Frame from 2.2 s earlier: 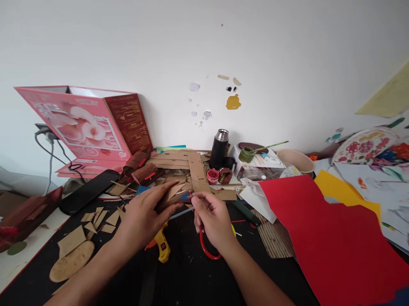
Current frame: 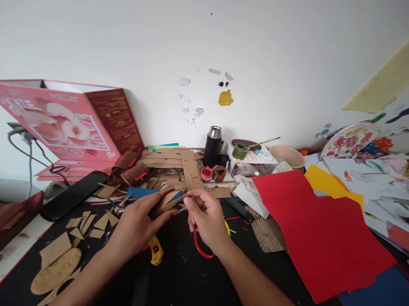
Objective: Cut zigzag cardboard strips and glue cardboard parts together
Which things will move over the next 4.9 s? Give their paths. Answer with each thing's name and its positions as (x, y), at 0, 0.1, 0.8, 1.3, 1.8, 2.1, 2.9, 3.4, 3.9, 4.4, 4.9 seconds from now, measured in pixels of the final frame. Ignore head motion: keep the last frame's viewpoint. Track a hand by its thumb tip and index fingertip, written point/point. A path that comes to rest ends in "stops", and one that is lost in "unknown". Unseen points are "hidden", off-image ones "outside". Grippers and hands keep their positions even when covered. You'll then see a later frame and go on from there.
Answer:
right hand: (183, 195)/(185, 199) (183, 196)/(184, 199) (189, 191)/(184, 191) (189, 190)/(184, 193) (186, 193)/(182, 197) (186, 192)/(183, 197) (185, 193)/(182, 197) (182, 197)/(180, 200) (184, 194)/(182, 199) (181, 197)/(179, 202) (179, 200)/(177, 202)

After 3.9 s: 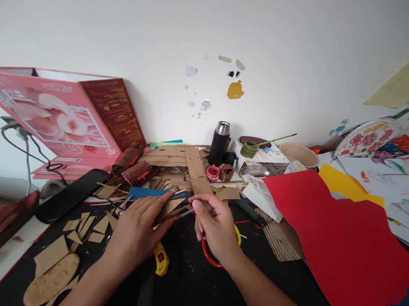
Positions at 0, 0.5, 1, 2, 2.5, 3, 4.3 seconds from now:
left hand: (174, 213)/(175, 193) (174, 214)/(176, 192) (175, 214)/(176, 192) (162, 203)/(166, 187) (162, 206)/(172, 192) (161, 203)/(168, 185) (173, 215)/(171, 194)
right hand: (193, 199)/(189, 203) (189, 202)/(186, 207) (186, 205)/(184, 206) (192, 197)/(188, 205) (187, 202)/(184, 212) (189, 199)/(186, 205) (190, 200)/(188, 205)

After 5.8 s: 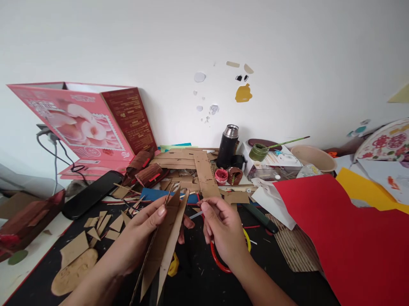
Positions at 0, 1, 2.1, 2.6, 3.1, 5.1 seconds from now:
pointed cardboard strip assembly: (163, 241) (176, 235) (178, 220) (179, 211) (180, 208) (147, 198)
yellow hot glue gun: (173, 264) (173, 264) (173, 264) (173, 264) (173, 264) (200, 199)
left hand: (173, 206)/(186, 202) (187, 214)/(187, 218) (184, 236)/(187, 212) (179, 218)/(179, 214) (177, 216)/(179, 213) (152, 200)/(150, 197)
right hand: (203, 200)/(198, 207) (198, 207)/(196, 209) (201, 201)/(200, 206) (202, 202)/(198, 204) (200, 204)/(198, 206) (199, 205)/(200, 209)

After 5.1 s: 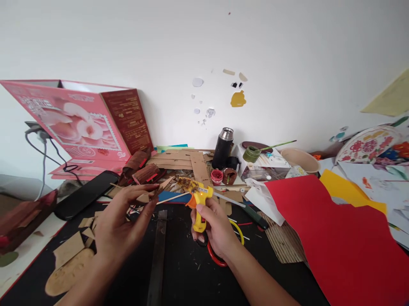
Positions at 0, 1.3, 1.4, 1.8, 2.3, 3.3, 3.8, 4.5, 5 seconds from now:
pointed cardboard strip assembly: (148, 196) (159, 192) (156, 189) (162, 190) stops
yellow hot glue gun: (200, 196) (209, 199) (208, 197) (210, 199) (213, 196) stops
left hand: (153, 198)/(151, 196) (157, 192)/(160, 192) (157, 192)/(159, 193) (158, 195)/(162, 196) (154, 194)/(160, 193) (157, 194)/(163, 193) stops
right hand: (198, 203)/(198, 207) (203, 202)/(187, 216) (202, 203)/(188, 217) (201, 205)/(199, 226) (203, 202)/(204, 228) (204, 201)/(203, 226) (205, 201)/(201, 221) stops

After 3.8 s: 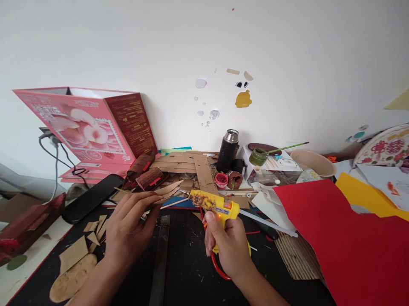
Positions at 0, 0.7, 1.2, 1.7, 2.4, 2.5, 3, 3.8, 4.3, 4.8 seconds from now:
right hand: (207, 210)/(204, 231) (206, 209)/(203, 233) (206, 210)/(202, 232) (206, 210)/(201, 231) (207, 210)/(202, 232) (207, 209)/(202, 232) (207, 210)/(201, 228) (208, 209)/(201, 227) (208, 208)/(209, 238) (206, 209)/(200, 230)

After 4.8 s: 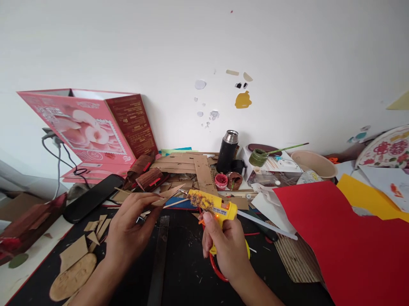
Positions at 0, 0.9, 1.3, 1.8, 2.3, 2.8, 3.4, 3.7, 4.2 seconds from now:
left hand: (159, 202)/(164, 202) (157, 201)/(163, 202) (154, 199)/(160, 200) (149, 199)/(157, 198) stops
right hand: (204, 210)/(198, 230) (203, 213)/(199, 234) (204, 210)/(206, 237) (204, 212)/(205, 242) (203, 214)/(202, 236) (203, 214)/(207, 250) (202, 214)/(208, 250) (203, 214)/(209, 247) (204, 213)/(209, 246)

